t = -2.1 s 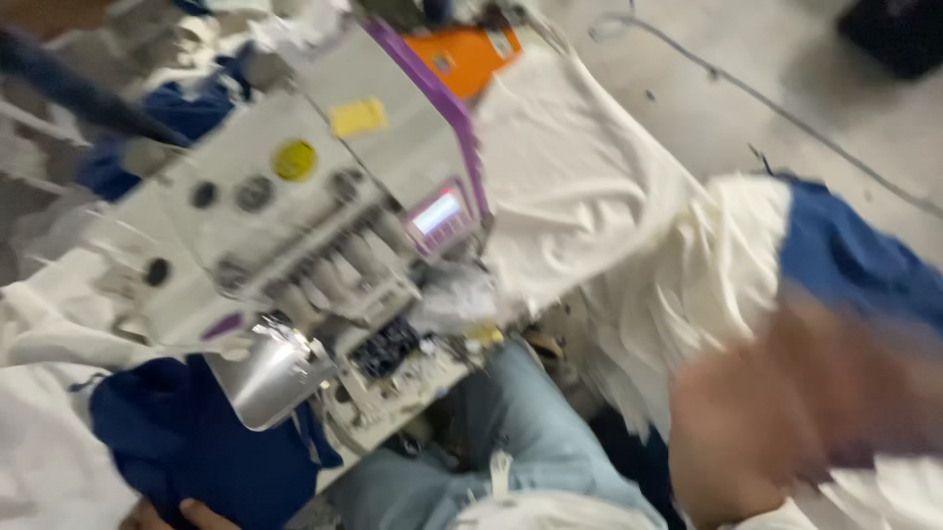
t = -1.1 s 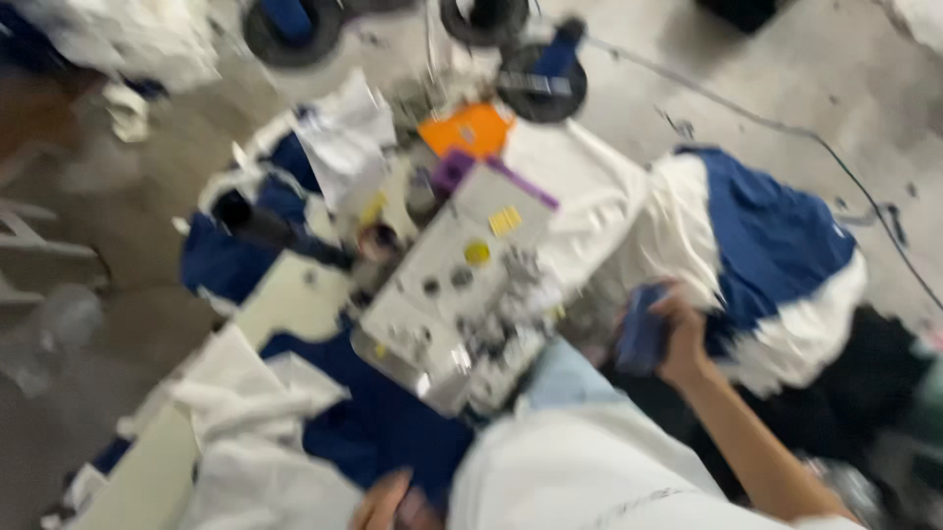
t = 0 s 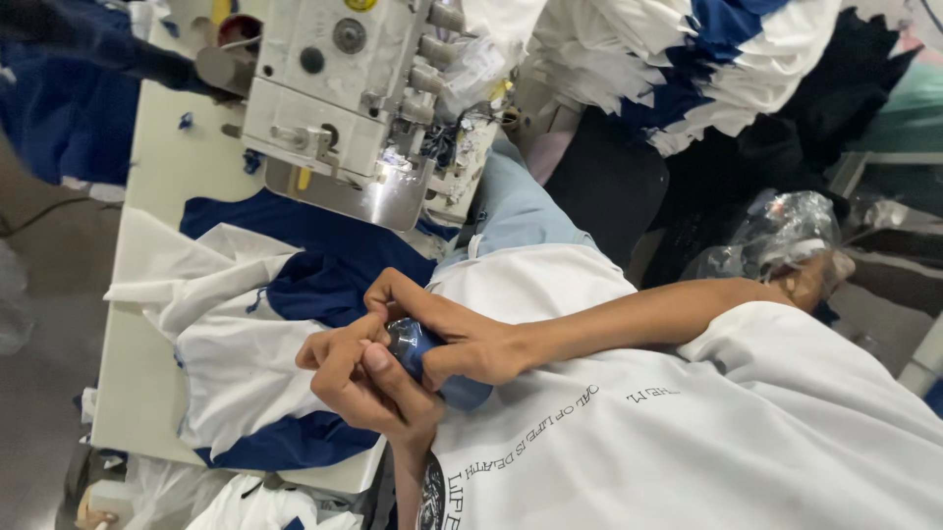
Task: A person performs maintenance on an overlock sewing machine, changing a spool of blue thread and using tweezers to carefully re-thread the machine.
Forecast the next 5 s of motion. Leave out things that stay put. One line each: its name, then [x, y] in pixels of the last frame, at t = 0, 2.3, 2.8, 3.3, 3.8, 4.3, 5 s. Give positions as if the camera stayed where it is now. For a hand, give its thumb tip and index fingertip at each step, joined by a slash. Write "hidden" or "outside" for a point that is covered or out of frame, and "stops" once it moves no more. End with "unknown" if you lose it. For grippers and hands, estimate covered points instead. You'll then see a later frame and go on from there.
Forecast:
blue thread spool: [432, 361] [464, 278] [419, 307] [388, 302] [417, 306] [398, 304] [428, 324]
black-handled scissors: hidden hidden outside [542, 188] [526, 232] [531, 222] [541, 240]
left hand: [371, 356]/[367, 352] [489, 261]/[451, 269] [452, 321]/[399, 287] [414, 305]/[369, 283] [435, 317]/[407, 284] [409, 310]/[380, 289] [451, 335]/[425, 308]
right hand: [430, 378]/[389, 333] outside outside [547, 232]/[508, 226] [535, 239]/[483, 258] [487, 222]/[480, 239] [506, 231]/[501, 246]

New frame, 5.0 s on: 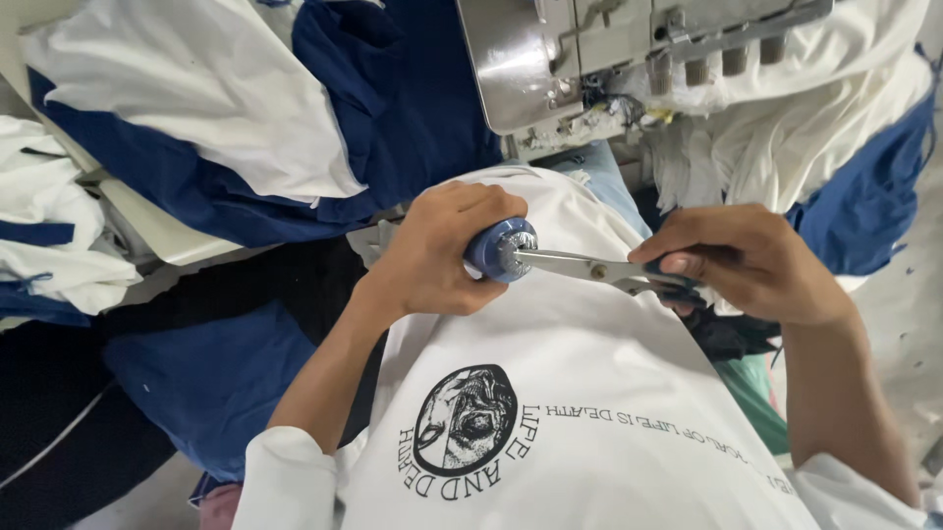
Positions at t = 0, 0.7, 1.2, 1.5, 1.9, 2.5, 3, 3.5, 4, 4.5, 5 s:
blue thread spool: [501, 250] [519, 285] [512, 281] [537, 281] [559, 258] [569, 219] [575, 233] [743, 135] [671, 166] [631, 125] [609, 202]
black-handled scissors: [616, 272] [639, 286] [610, 293] [591, 301] [734, 241] outside outside hidden hidden hidden hidden
left hand: [504, 277]/[520, 238] [522, 313]/[539, 273] [519, 307]/[535, 270] [535, 308]/[554, 260] [579, 297]/[579, 214] [555, 215]/[543, 186] [530, 237]/[528, 231] [753, 151]/[747, 110] [441, 53]/[456, 65] outside [538, 166]/[578, 193]
right hand: [668, 270]/[635, 267] [675, 284]/[651, 281] [643, 289]/[622, 288] [624, 297]/[606, 296] [765, 243]/[749, 232] outside outside [687, 232]/[683, 114] [664, 196]/[607, 131] [603, 172]/[605, 109] [621, 246]/[577, 207]

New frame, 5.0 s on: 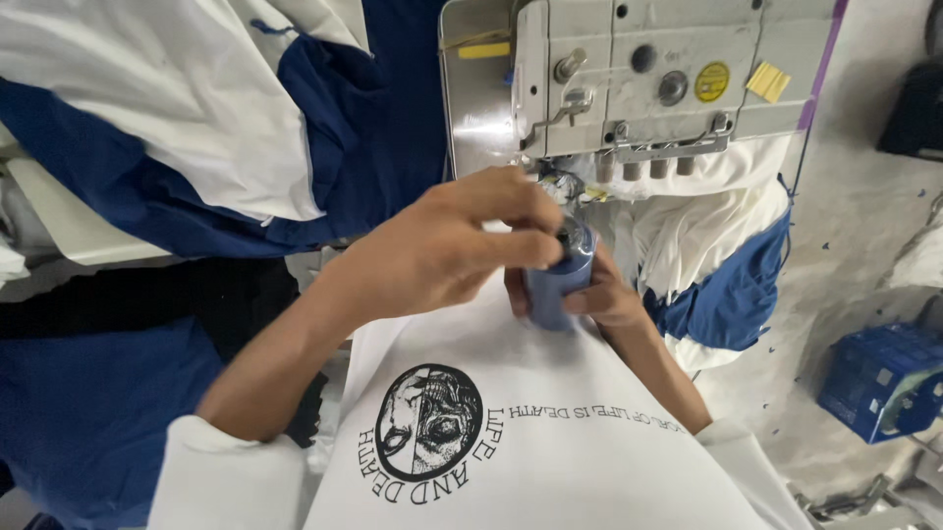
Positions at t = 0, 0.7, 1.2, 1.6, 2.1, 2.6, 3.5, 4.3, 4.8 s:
blue thread spool: [558, 274] [531, 300] [509, 251] [478, 247] [448, 200] [463, 226] [477, 290] [494, 287] [484, 282]
left hand: [507, 237]/[540, 266] [469, 321]/[481, 314] [119, 219]/[98, 225] [308, 262]/[259, 217] [491, 223]/[433, 195] [478, 247]/[457, 222] [487, 326]/[512, 272] [490, 320]/[525, 266] [485, 312]/[493, 253]
right hand: [563, 311]/[530, 273] [521, 331]/[469, 310] [537, 280]/[494, 202] [510, 265]/[489, 180] [483, 215]/[483, 182] [492, 220]/[491, 203] [500, 310]/[496, 285] [526, 299]/[523, 286] [540, 275]/[534, 273]

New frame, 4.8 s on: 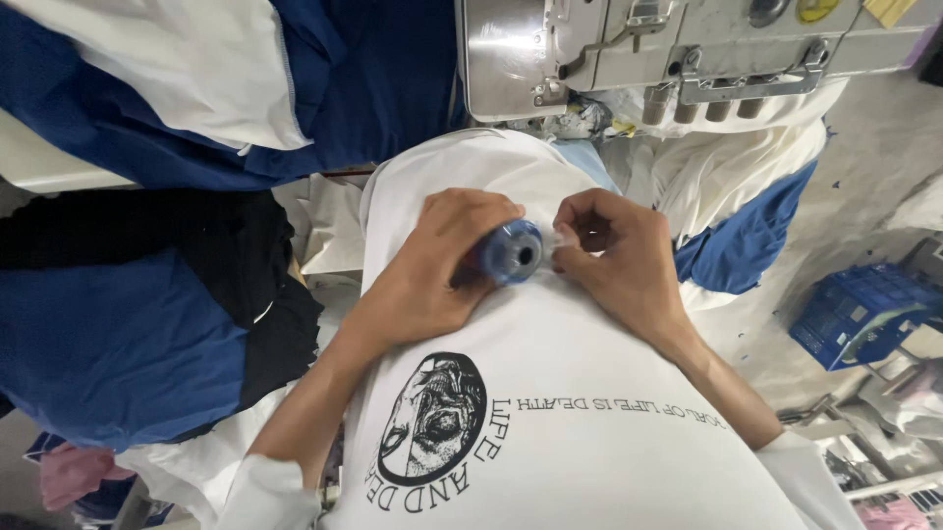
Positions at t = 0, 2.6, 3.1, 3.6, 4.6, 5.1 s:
blue thread spool: [508, 252] outside outside outside outside outside
right hand: [570, 240]/[564, 239] outside outside outside outside outside

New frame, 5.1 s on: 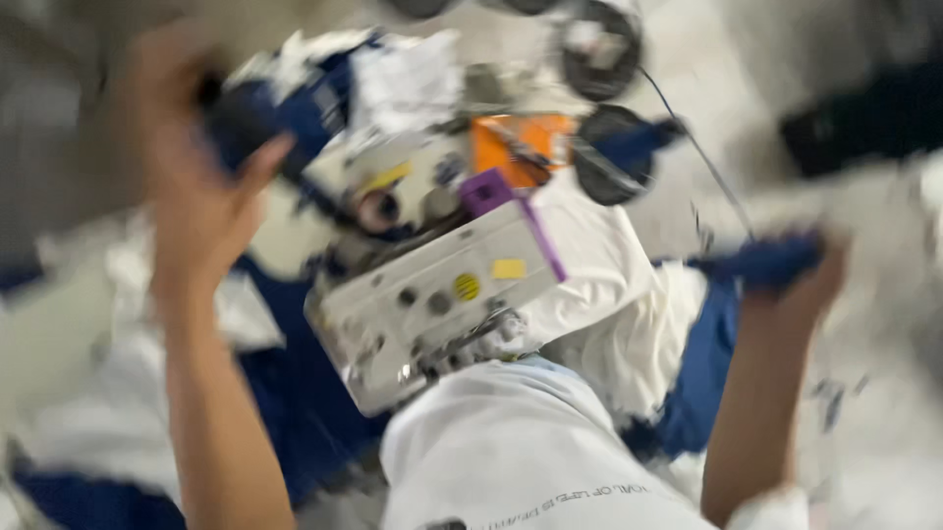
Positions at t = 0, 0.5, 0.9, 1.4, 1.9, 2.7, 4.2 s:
blue thread spool: [766, 262] [641, 13] [634, 41] [653, 43] [655, 37] [663, 36] [663, 36]
empty black thread cone: [218, 100] [234, 113] stops
left hand: [280, 143]/[212, 64] [160, 287]/[125, 276] [581, 139]/[591, 118] [636, 37]/[694, 15] [639, 43]/[696, 15] outside outside
right hand: [828, 238]/[809, 248] [627, 36]/outside [615, 59]/outside [635, 95]/[649, 66] [649, 50]/[652, 57] [921, 75]/outside outside

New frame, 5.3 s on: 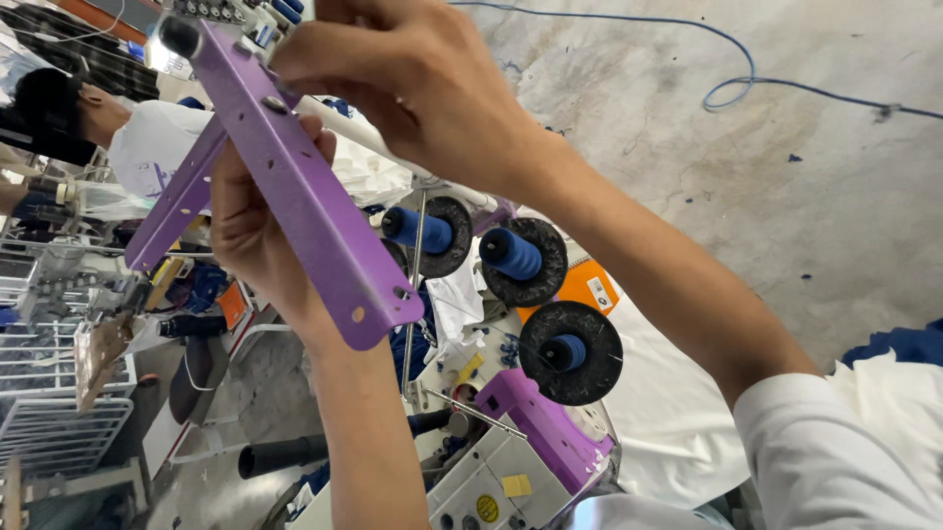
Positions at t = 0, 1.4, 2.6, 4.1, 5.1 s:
left hand: [291, 152]/[263, 129] [526, 296]/[551, 297] [287, 153]/[264, 124] [272, 209]/[285, 216] outside/[380, 515]
right hand: [301, 68]/[285, 93] [561, 293]/[557, 299] [319, 60]/[290, 84] [343, 107]/[289, 47] [578, 263]/[555, 205]

